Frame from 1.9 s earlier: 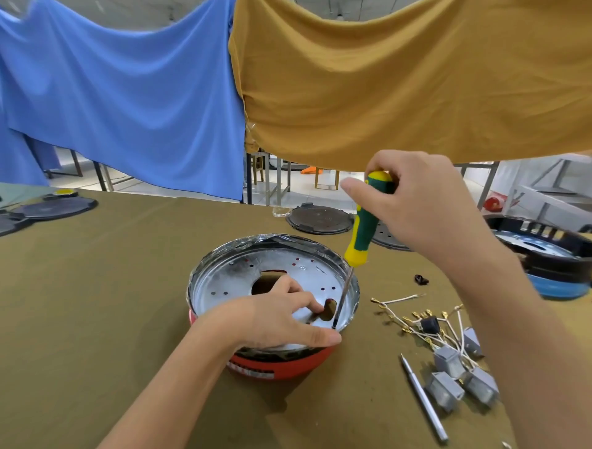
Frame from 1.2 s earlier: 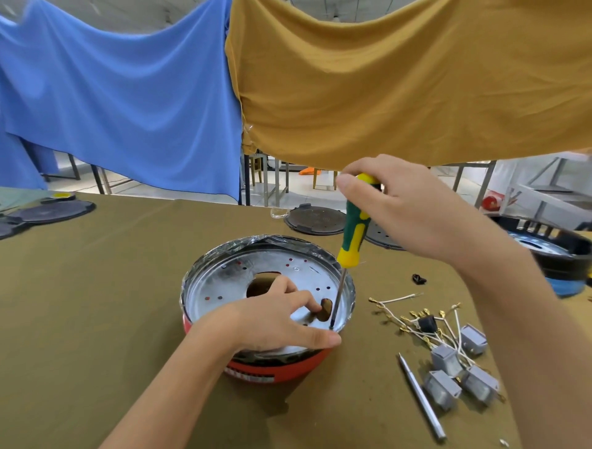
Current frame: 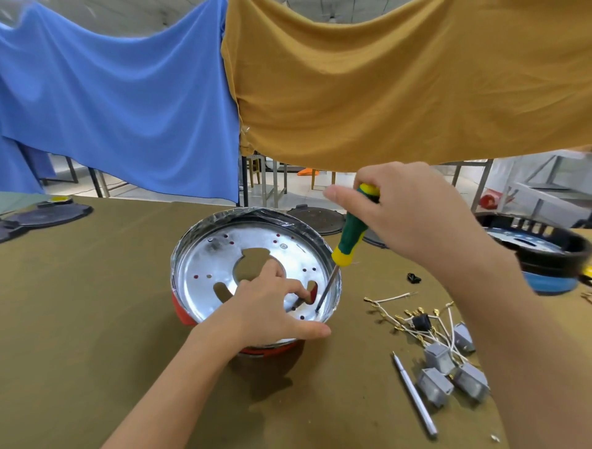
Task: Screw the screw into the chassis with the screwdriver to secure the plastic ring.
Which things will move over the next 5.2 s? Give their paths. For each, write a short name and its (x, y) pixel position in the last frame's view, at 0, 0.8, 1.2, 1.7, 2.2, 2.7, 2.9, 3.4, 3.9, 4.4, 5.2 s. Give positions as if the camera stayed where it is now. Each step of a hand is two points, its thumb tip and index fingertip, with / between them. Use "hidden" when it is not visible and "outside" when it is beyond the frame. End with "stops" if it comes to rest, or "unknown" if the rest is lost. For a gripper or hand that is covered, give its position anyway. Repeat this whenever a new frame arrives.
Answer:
green and yellow screwdriver: (348, 243) (342, 245) (342, 239) (342, 240) (333, 241) (328, 239) (327, 238) (324, 234) (327, 238) (325, 227) (423, 300)
round metal chassis with red plastic ring: (255, 278) (252, 281) (249, 285) (253, 283) (251, 284) (250, 285) (251, 285) (248, 287) (261, 297) (263, 301) (274, 322)
left hand: (329, 331)/(312, 302) (326, 326)/(312, 300) (324, 320)/(308, 295) (327, 322)/(311, 296) (326, 320)/(311, 296) (323, 316)/(309, 294) (324, 318)/(311, 294) (322, 315)/(308, 295) (326, 326)/(318, 306) (330, 336)/(316, 314) (332, 325)/(308, 311)
right hand: (324, 183)/(364, 207) (329, 214)/(334, 200) (322, 195)/(352, 204) (325, 208)/(352, 206) (323, 213)/(331, 202) (315, 209)/(315, 192) (311, 205)/(325, 193) (304, 197)/(315, 181) (314, 189)/(318, 167) (315, 174)/(325, 159) (413, 313)/(404, 306)

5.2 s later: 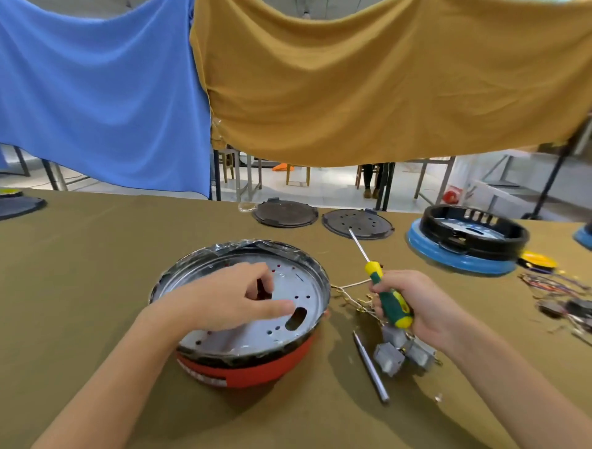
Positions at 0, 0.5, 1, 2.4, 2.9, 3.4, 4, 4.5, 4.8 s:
green and yellow screwdriver: (381, 282) (420, 313) (416, 335) (399, 271) (406, 268) (406, 270) (384, 282) (394, 268) (364, 276)
round metal chassis with red plastic ring: (240, 306) (258, 307) (278, 318) (269, 267) (269, 280) (265, 350) (258, 354) stops
left hand: (295, 307)/(274, 296) (296, 341)/(265, 323) (297, 362)/(285, 336) (294, 324)/(272, 290) (290, 339)/(270, 301) (251, 409)/(254, 364) (327, 367)/(315, 321) stops
right hand: (372, 295)/(365, 289) (425, 367)/(422, 336) (443, 400)/(433, 370) (357, 284)/(379, 287) (360, 276)/(384, 280) (367, 271)/(389, 279) (349, 292)/(371, 298) (351, 288)/(379, 286) (345, 323)/(361, 308)

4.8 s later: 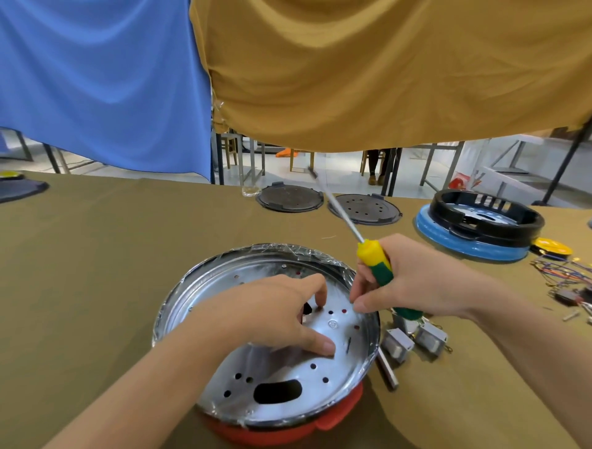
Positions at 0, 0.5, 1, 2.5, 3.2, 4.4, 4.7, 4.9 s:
green and yellow screwdriver: (375, 259) (350, 273) (342, 282) (338, 282) (340, 277) (371, 242) (362, 225) (379, 243)
round metal chassis with red plastic ring: (266, 338) (268, 338) (267, 338) (269, 338) (268, 338) (268, 337) (239, 298) (222, 276)
small silver screw: hidden hidden hidden (355, 327) (356, 325) (354, 325) (327, 286) (303, 263)
left hand: (337, 349)/(324, 304) (336, 348)/(324, 302) (336, 347)/(326, 303) (332, 346)/(323, 297) (333, 346)/(325, 301) (330, 360)/(326, 305) (306, 322)/(301, 268) (290, 295)/(275, 249)
right hand: (355, 307)/(372, 292) (355, 328)/(362, 301) (349, 335)/(350, 303) (344, 324)/(326, 314) (349, 323)/(350, 288) (366, 271)/(358, 257) (362, 240)/(360, 212) (380, 253)/(378, 232)

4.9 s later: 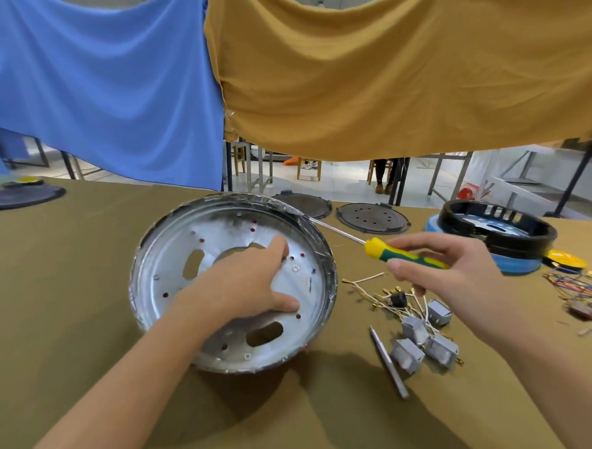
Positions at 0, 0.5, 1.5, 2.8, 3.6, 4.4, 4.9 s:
green and yellow screwdriver: (388, 253) (379, 277) (378, 275) (376, 251) (363, 240) (342, 209) (341, 208)
round metal chassis with red plastic ring: (233, 282) (224, 248) (229, 248) (227, 246) (223, 245) (256, 302) (257, 302)
small silver screw: (312, 271) (298, 246) (300, 248) (300, 246) (294, 243) (328, 288) (327, 290)
left hand: (299, 303)/(285, 257) (284, 273)/(273, 228) (286, 274)/(277, 231) (284, 271)/(276, 230) (283, 269)/(271, 227) (314, 312)/(308, 282) (313, 310)/(309, 285)
right hand: (390, 263)/(388, 242) (376, 288)/(372, 272) (375, 289)/(367, 265) (387, 260)/(392, 242) (375, 244)/(380, 226) (312, 168)/(342, 169) (319, 169)/(330, 168)

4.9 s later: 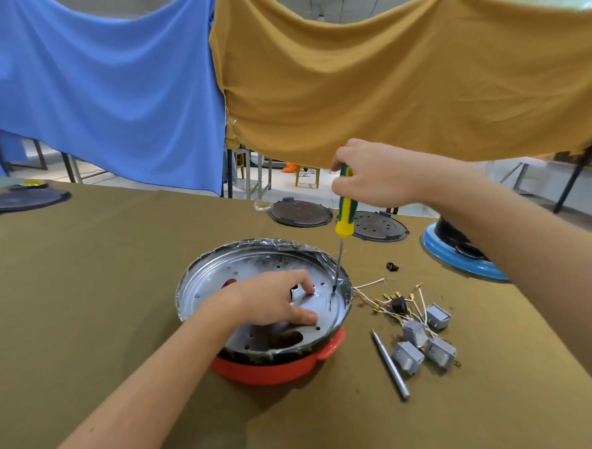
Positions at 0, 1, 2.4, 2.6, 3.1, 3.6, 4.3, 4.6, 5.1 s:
right hand: (327, 179)/(337, 178) (332, 191)/(336, 180) (331, 189)/(329, 180) (327, 178)/(365, 185) (331, 179)/(363, 184) (334, 181)/(347, 180) (337, 180)/(360, 178) (338, 175)/(336, 175) (336, 181)/(332, 167)

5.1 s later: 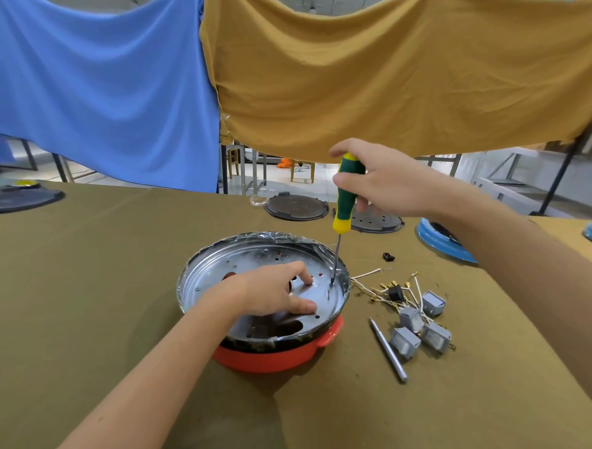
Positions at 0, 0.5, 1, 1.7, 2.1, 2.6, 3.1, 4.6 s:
green and yellow screwdriver: (344, 211) (341, 211) (340, 211) (336, 206) (342, 193) (413, 270) (435, 278) (463, 300)
round metal chassis with red plastic ring: (264, 295) (263, 296) (263, 295) (261, 295) (261, 295) (266, 295) (256, 293) (314, 234)
left hand: (318, 304)/(313, 280) (318, 303)/(313, 280) (318, 303)/(313, 281) (316, 303)/(312, 280) (317, 303)/(312, 281) (300, 282)/(299, 271) (210, 262)/(198, 248) (216, 224)/(248, 230)
right hand: (332, 173)/(328, 159) (323, 169)/(344, 170) (326, 166)/(346, 167) (322, 165)/(325, 158) (331, 151)/(341, 143) (430, 269)/(444, 270) (443, 285)/(455, 283) (373, 268)/(378, 238)

